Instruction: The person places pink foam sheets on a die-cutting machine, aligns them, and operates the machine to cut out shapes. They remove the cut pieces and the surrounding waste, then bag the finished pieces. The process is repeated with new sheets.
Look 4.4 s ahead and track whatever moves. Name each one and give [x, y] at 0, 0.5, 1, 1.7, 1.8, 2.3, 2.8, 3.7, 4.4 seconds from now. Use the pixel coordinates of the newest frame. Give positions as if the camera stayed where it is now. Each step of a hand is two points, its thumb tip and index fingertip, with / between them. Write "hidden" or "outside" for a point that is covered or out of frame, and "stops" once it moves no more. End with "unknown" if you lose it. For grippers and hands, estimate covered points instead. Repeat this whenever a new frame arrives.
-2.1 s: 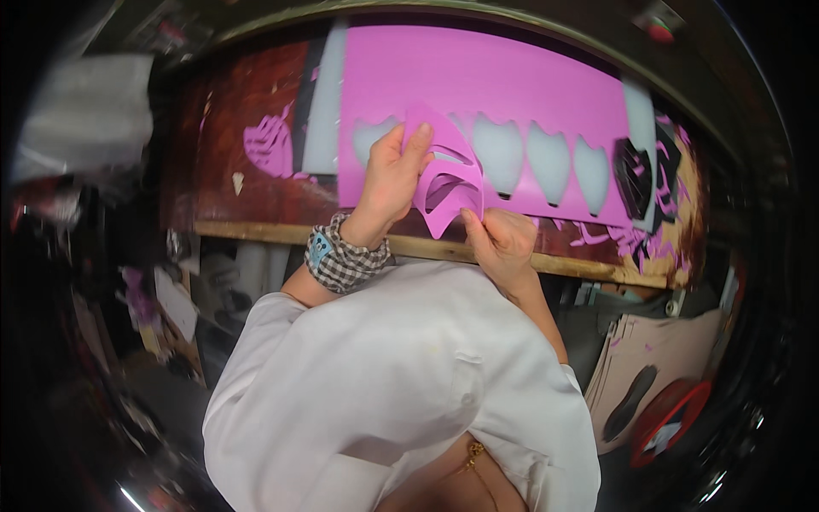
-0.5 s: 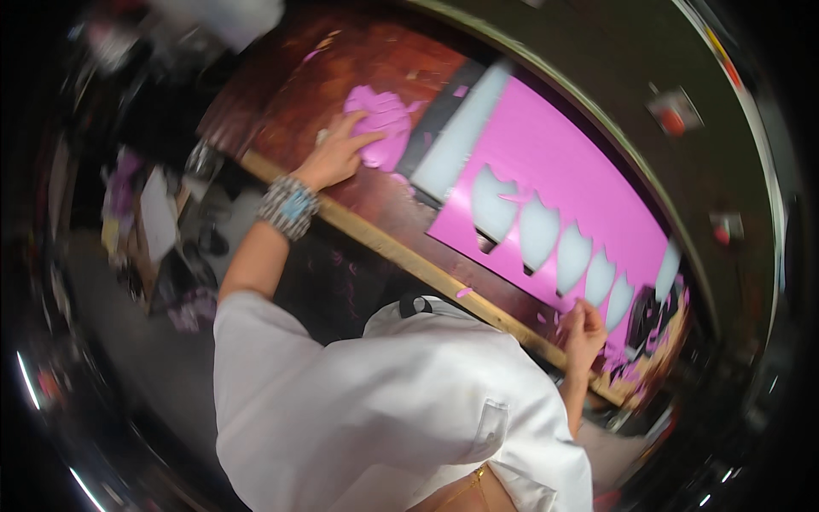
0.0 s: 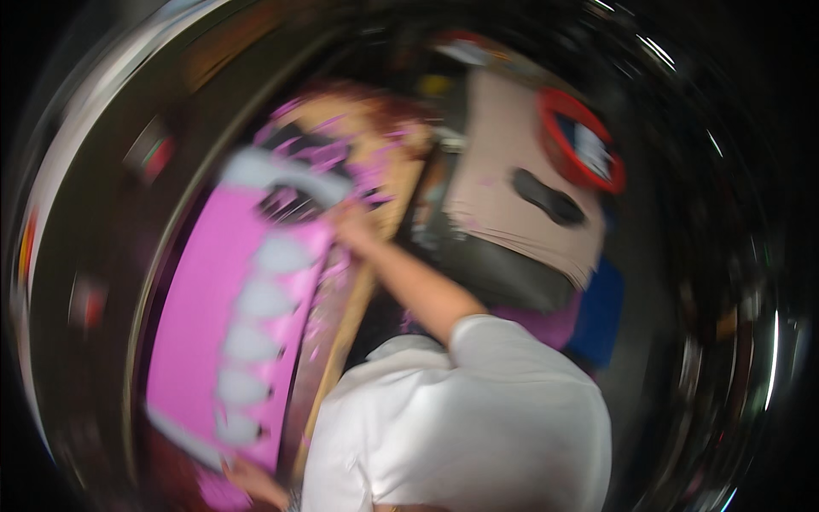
pink foam sheet: [224, 314] [224, 314] [175, 321] [178, 295] [177, 296] [194, 335] [186, 322] [183, 305] [183, 305]
metal cutting die: [289, 205] [259, 198] [218, 193] [314, 144] [314, 140] [200, 215] [149, 403] [150, 412] [150, 412]
left hand: [231, 451]/[220, 453] [178, 404]/[164, 403] [194, 405]/[182, 404] [233, 365]/[214, 346] [232, 371]/[216, 356] [204, 403]/[186, 406] [176, 424]/[180, 432] [169, 445]/[165, 446] [317, 136]/[307, 118]
right hand: [328, 221]/[335, 215] [267, 246]/[257, 200] [234, 202]/[225, 165] [337, 127]/[313, 144] [338, 120]/[316, 135] [218, 204]/[217, 201] [171, 408]/[145, 373] [350, 152]/[347, 154] [362, 2]/[357, 5]

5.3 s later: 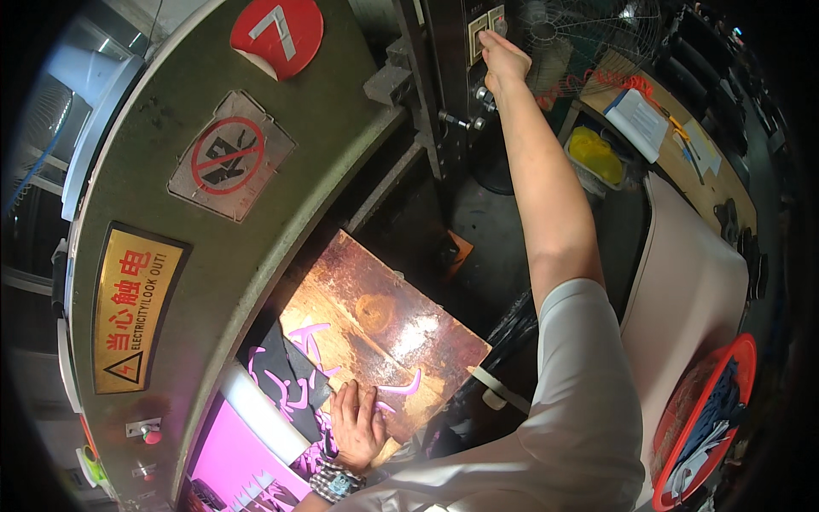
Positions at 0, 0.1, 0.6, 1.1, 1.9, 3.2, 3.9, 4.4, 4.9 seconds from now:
pink foam sheet: [237, 471] [237, 471] [237, 471] [237, 471] [206, 474] [221, 447] [247, 497] stops
metal cutting die: [205, 497] [205, 497] [205, 497] [205, 497] [205, 497] [205, 497] [206, 494] [207, 475] [212, 472]
wooden sliding press table: [320, 390] [320, 390] [320, 390] [320, 390] [232, 458] [230, 435] [243, 496] [229, 501] [229, 501]
left hand: [376, 414]/[371, 391] [376, 414]/[372, 391] [378, 411]/[373, 386] [304, 446]/[305, 434] [220, 497]/[205, 495] [213, 480]/[217, 480] [223, 497]/[215, 492] [203, 486]/[209, 484] [213, 495]/[217, 494]
right hand: [478, 31]/[483, 30] [479, 32]/[484, 31] [511, 48]/[509, 53] [364, 328]/[360, 321] [185, 421]/[178, 399] [271, 364]/[290, 348] [220, 500]/[198, 481] [207, 485]/[203, 457] [227, 489]/[200, 468]

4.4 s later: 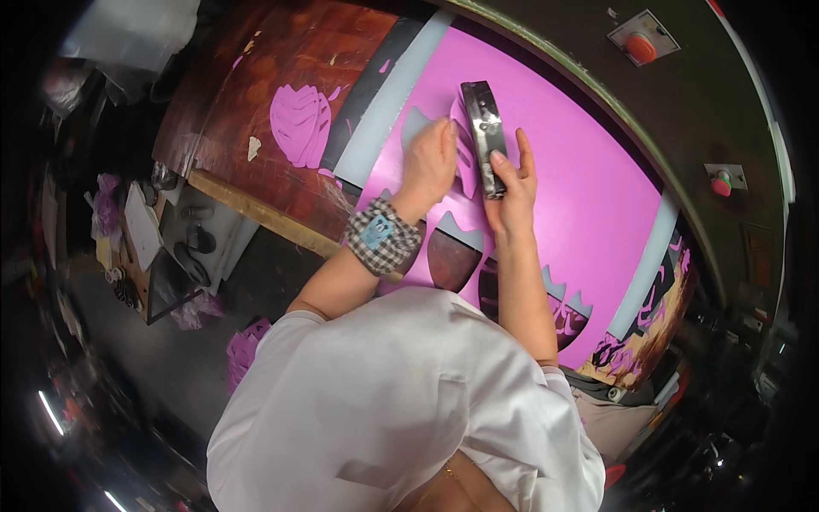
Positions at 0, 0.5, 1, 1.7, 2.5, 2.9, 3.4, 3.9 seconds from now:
metal cutting die: [484, 138] [507, 159] [496, 187] [496, 198] [496, 212] [514, 213] [541, 243] [527, 258]
pink slotted foam cutout: [462, 143] [428, 147] [376, 204] [410, 177] [372, 218] [492, 215] [453, 216] [318, 241]
wooden sliding press table: [448, 198] [448, 198] [454, 248] [403, 208] [441, 251] [441, 251] [441, 251] [451, 289]
left hand: [448, 125]/[446, 132] [408, 137]/[402, 139] [350, 192]/[348, 199] [386, 180]/[379, 181] [356, 195]/[365, 209] [504, 214]/[494, 217] [433, 202]/[426, 203] [298, 238]/[305, 237]
right hand: [491, 157]/[517, 130] [477, 188]/[540, 154] [691, 293]/[701, 330] [536, 259]/[584, 246] [478, 248]/[538, 219] [515, 247]/[554, 214] [515, 268]/[582, 251] [670, 343]/[681, 367]

